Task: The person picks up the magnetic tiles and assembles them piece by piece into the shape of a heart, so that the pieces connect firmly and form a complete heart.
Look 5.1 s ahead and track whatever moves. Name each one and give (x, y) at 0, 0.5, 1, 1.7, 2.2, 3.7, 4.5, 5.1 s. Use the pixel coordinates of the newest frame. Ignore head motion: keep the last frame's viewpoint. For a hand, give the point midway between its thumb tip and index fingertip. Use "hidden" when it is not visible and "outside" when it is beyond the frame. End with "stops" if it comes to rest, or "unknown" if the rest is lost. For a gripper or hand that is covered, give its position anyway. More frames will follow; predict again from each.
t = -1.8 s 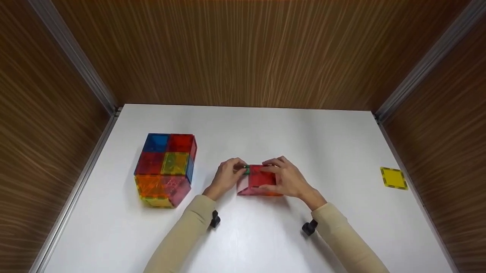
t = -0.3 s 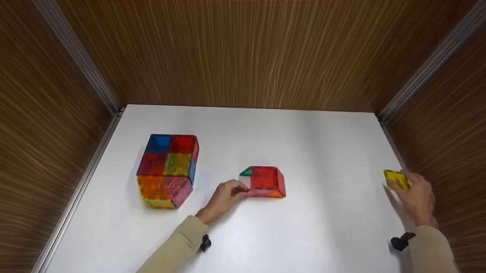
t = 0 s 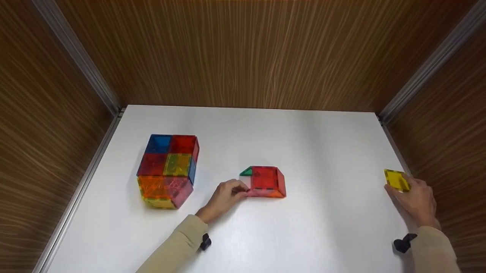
yellow square magnetic tile: (397, 180) (392, 180) (363, 173) (327, 164) (310, 165) (271, 186) (259, 183) (242, 180)
left hand: (252, 191) (253, 191) (252, 191) (253, 191) (253, 191) (275, 184) (265, 181) (249, 180)
right hand: (399, 179) (393, 179) (366, 175) (331, 170) (315, 172) (283, 184) (282, 181) (280, 180)

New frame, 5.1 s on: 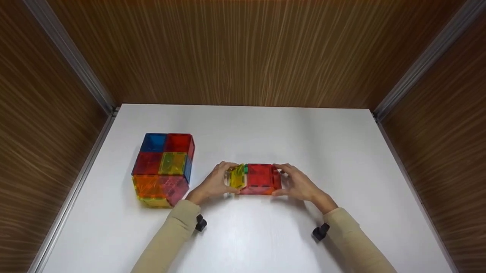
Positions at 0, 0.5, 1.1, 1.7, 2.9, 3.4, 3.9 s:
yellow square magnetic tile: (237, 177) (241, 177) (242, 179) (242, 184) (240, 188) (250, 198) (254, 202)
left hand: (244, 177) (248, 177) (251, 174) (252, 173) (252, 181) (252, 186) (255, 191)

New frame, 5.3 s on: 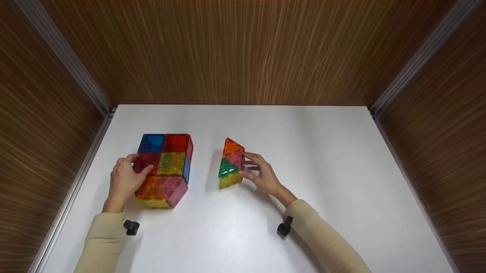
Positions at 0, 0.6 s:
large multicolored magnetic tile box assembly: (163, 170) (178, 168)
left hand: (150, 159) (166, 159)

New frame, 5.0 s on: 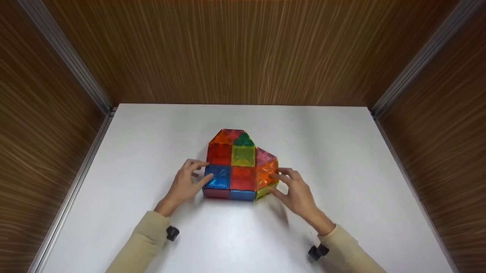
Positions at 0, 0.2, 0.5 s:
left hand: (216, 168) (216, 156) (223, 148)
right hand: (273, 181) (265, 187) (258, 189)

